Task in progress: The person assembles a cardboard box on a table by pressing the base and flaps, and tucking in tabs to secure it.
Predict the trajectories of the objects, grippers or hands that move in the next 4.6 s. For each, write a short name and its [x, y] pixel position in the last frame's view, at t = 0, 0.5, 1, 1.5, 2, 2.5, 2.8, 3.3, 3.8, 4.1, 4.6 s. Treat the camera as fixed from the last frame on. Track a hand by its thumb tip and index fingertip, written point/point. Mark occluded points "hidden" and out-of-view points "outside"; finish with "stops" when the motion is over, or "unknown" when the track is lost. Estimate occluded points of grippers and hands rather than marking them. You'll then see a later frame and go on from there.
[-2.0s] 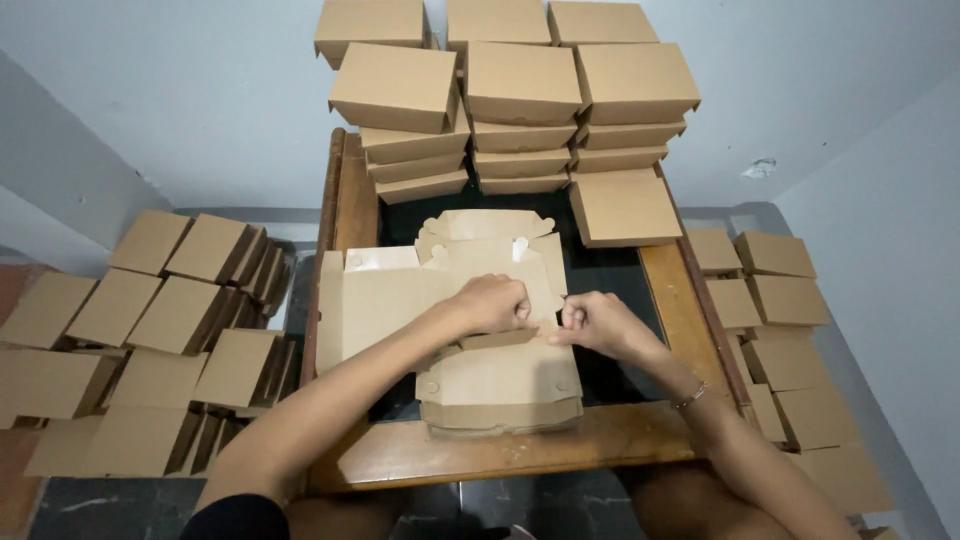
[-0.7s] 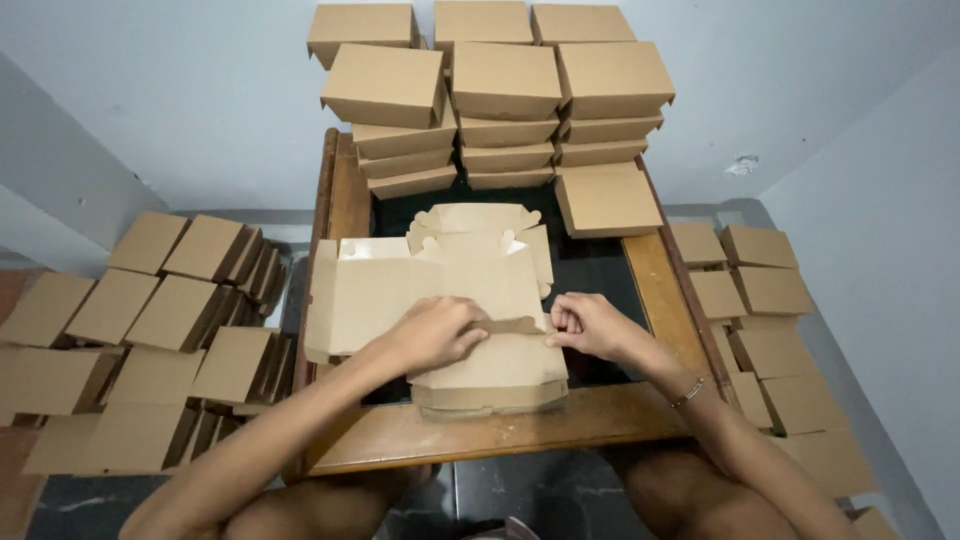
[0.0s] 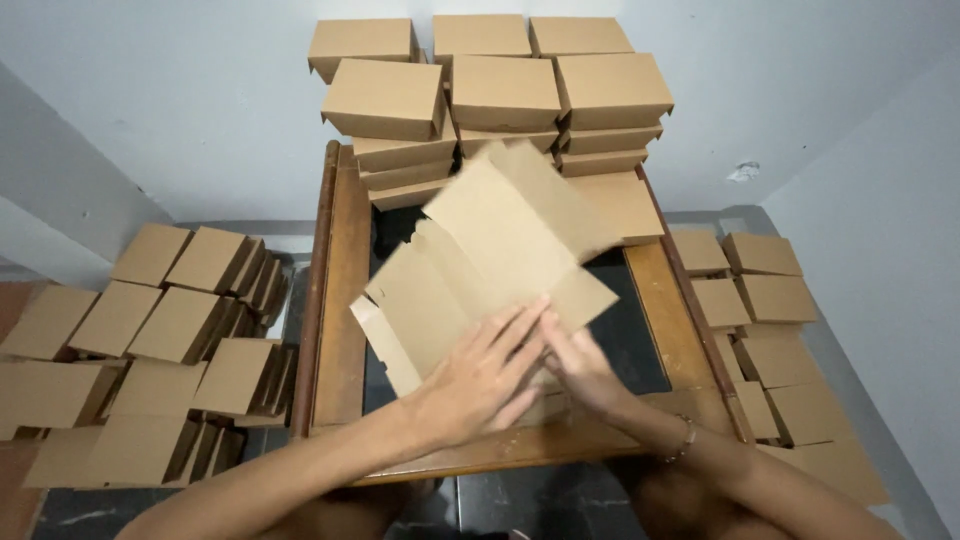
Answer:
brown die-cut cardboard box blank: [487, 270] [570, 303] [532, 330] [546, 327] stops
left hand: [542, 385]/[556, 329] [545, 426]/[563, 418] [473, 405]/[487, 361] [452, 380]/[468, 361] [453, 346]/[452, 342] [451, 347]/[454, 334] [445, 359]/[443, 329] [449, 371]/[459, 301] [441, 373]/[456, 305] [457, 369]/[463, 300] [456, 363]/[458, 302]
right hand: [540, 310]/[531, 293] [577, 232]/[645, 214] [490, 287]/[478, 259] [500, 379]/[488, 375] [502, 371]/[467, 363] [482, 372]/[457, 372] [510, 366]/[477, 366] [508, 368]/[492, 367] stops

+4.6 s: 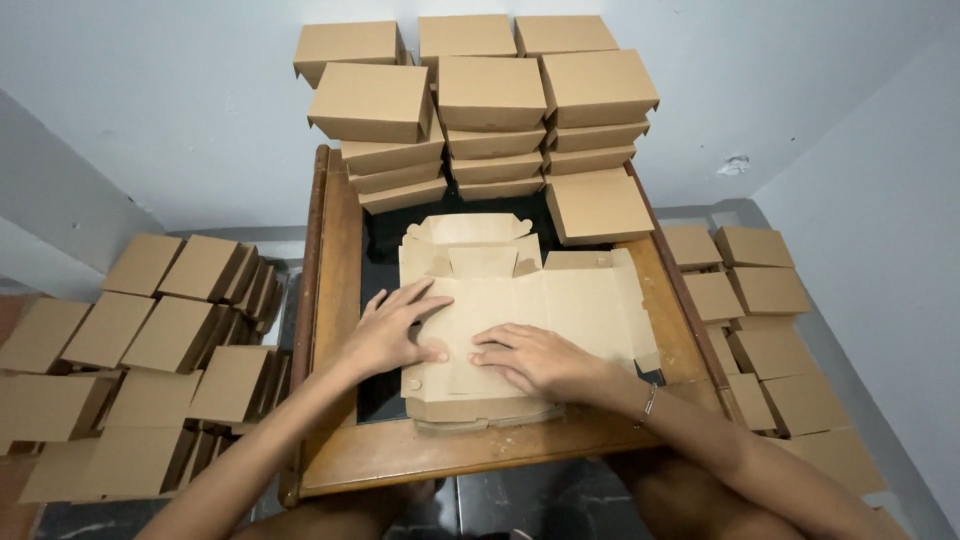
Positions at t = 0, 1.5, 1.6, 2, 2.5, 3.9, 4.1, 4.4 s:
left hand: [448, 363]/[449, 303] [458, 349]/[450, 352] [455, 348]/[446, 354] [468, 385]/[453, 363] [467, 396]/[462, 364] [462, 347]/[460, 344] [466, 358]/[464, 344] [508, 355]/[489, 331]
right hand: [503, 367]/[484, 368] [497, 397]/[494, 353] [500, 399]/[492, 354] [498, 397]/[493, 357] [495, 393]/[490, 355] [511, 356]/[476, 358] [533, 353]/[509, 359] [539, 344]/[521, 361]

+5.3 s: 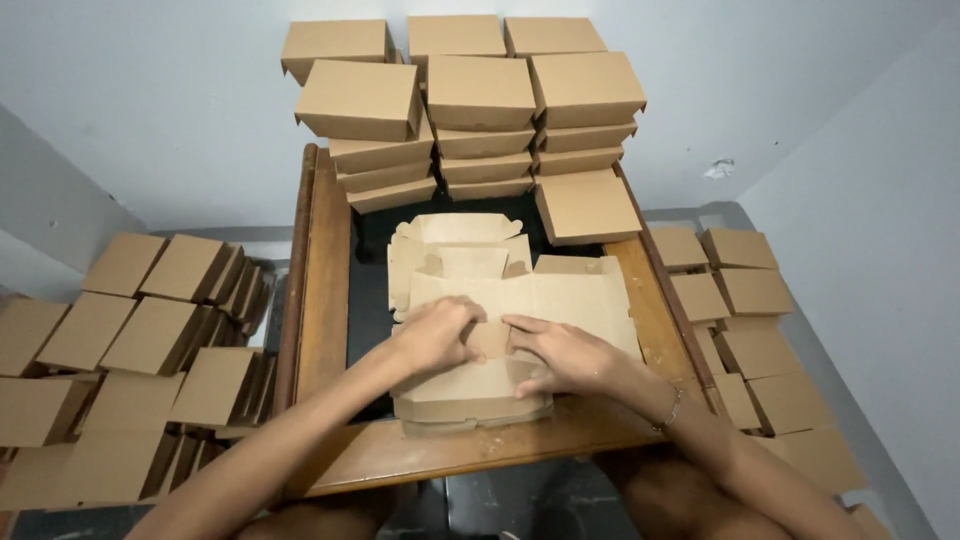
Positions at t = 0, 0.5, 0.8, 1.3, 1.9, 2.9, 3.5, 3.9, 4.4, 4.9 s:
brown die-cut cardboard box blank: [521, 316] [495, 308] [491, 315] [492, 312] [492, 313] [473, 304] [453, 307] stops
left hand: [477, 360]/[481, 325] [452, 354]/[450, 356] [471, 375]/[460, 366] [478, 369]/[478, 357] [474, 366]/[475, 364] [472, 343]/[471, 345] [482, 367]/[474, 360] [478, 354]/[487, 337] [482, 357]/[484, 349] [479, 360]/[476, 357]
right hand: [519, 399]/[518, 356] [505, 367]/[504, 360] [493, 376]/[501, 371] [499, 358]/[499, 352] [523, 366]/[501, 372] [518, 377]/[508, 358] [501, 363]/[504, 364] [525, 351]/[520, 353] [513, 352]/[511, 350] [567, 347]/[546, 356]

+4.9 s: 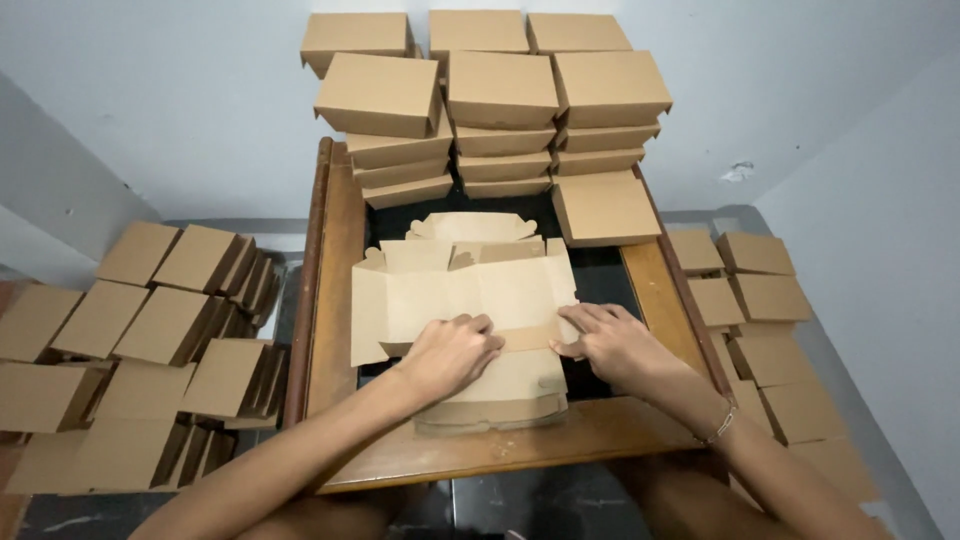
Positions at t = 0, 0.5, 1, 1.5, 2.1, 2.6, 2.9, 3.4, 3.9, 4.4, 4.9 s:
brown die-cut cardboard box blank: [466, 300] [463, 302] [443, 295] [422, 299] [425, 302] [425, 303] [425, 305] [426, 304] [424, 301] [419, 300] [417, 277]
left hand: [494, 356]/[491, 353] [493, 358]/[493, 347] [466, 346]/[457, 347] [489, 362]/[495, 327] [518, 359]/[515, 348] [517, 361]/[517, 349] [518, 365]/[516, 354] [520, 363]/[520, 350] [475, 381]/[486, 352] [372, 335]/[374, 339] [388, 256]/[404, 266]
right hand: [584, 347]/[562, 355] [537, 370]/[509, 346] [553, 348]/[552, 339] [527, 362]/[529, 355] [529, 345]/[531, 350] [524, 354]/[530, 329] [526, 351]/[533, 331] [526, 358]/[535, 333] [542, 347]/[544, 331] [548, 336]/[541, 328] [540, 323]/[535, 317]

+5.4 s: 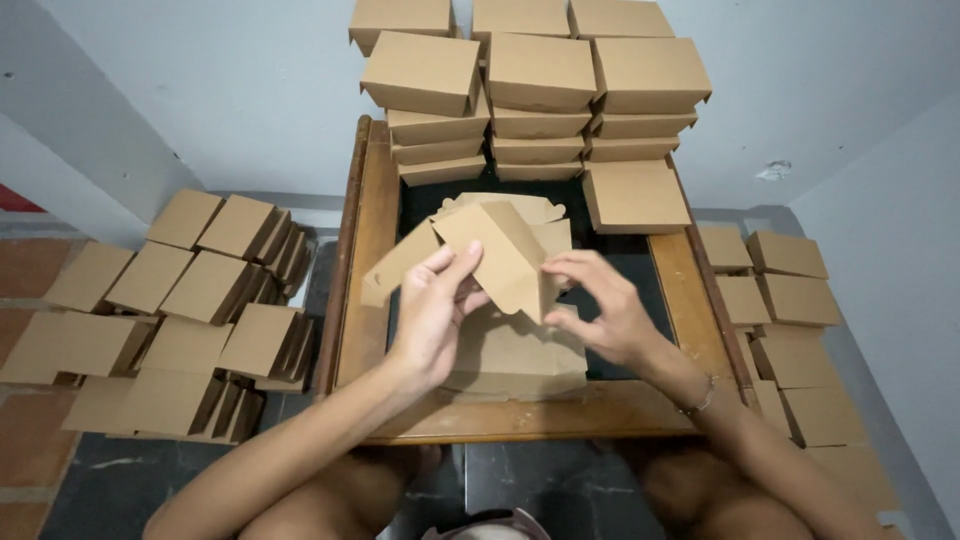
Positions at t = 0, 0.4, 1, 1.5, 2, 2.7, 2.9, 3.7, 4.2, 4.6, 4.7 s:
brown die-cut cardboard box blank: [462, 255] [473, 264] [479, 262] [472, 256] [481, 256] [487, 260] stops
left hand: [482, 238]/[491, 234] [509, 256]/[493, 241] [520, 262]/[514, 243] [520, 274]/[513, 252] [528, 269]/[530, 258] [535, 271]/[529, 256] [538, 271]/[530, 255] [537, 272]/[528, 255] [537, 257]/[540, 280] [543, 284]/[535, 299] [549, 295]/[547, 306]
right hand: [538, 316]/[543, 267] [540, 301]/[543, 268] [545, 291]/[553, 260] [543, 288]/[547, 257] [544, 284]/[557, 265] [557, 271]/[569, 270] [558, 270]/[570, 271] [566, 268]/[576, 265] [545, 295]/[561, 311] [539, 310]/[559, 313] [534, 320]/[549, 308]

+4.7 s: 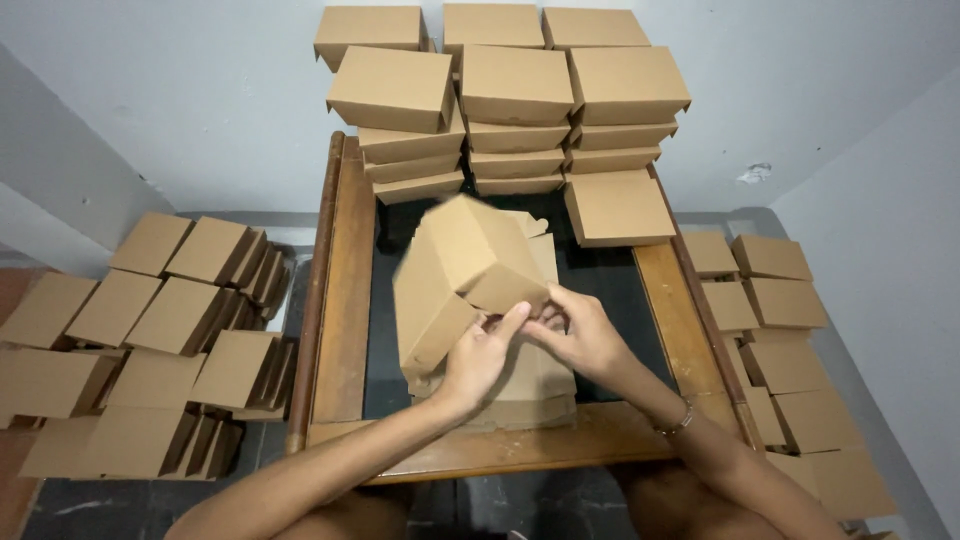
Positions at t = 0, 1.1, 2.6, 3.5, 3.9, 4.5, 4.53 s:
brown die-cut cardboard box blank: [462, 276] [506, 355] [504, 375] [500, 382] [517, 399] [517, 384] [518, 384]
left hand: [530, 305]/[529, 315] [521, 286]/[534, 284] [516, 298]/[513, 268] [495, 274]/[495, 273] [510, 307]/[500, 301] [532, 302]/[533, 272] [528, 301]/[531, 273]
right hand: [516, 329]/[531, 317] [531, 296]/[516, 258] [505, 249]/[546, 233] [511, 284]/[520, 264] [509, 287]/[535, 312] [517, 278]/[518, 244] [518, 279]/[517, 248]

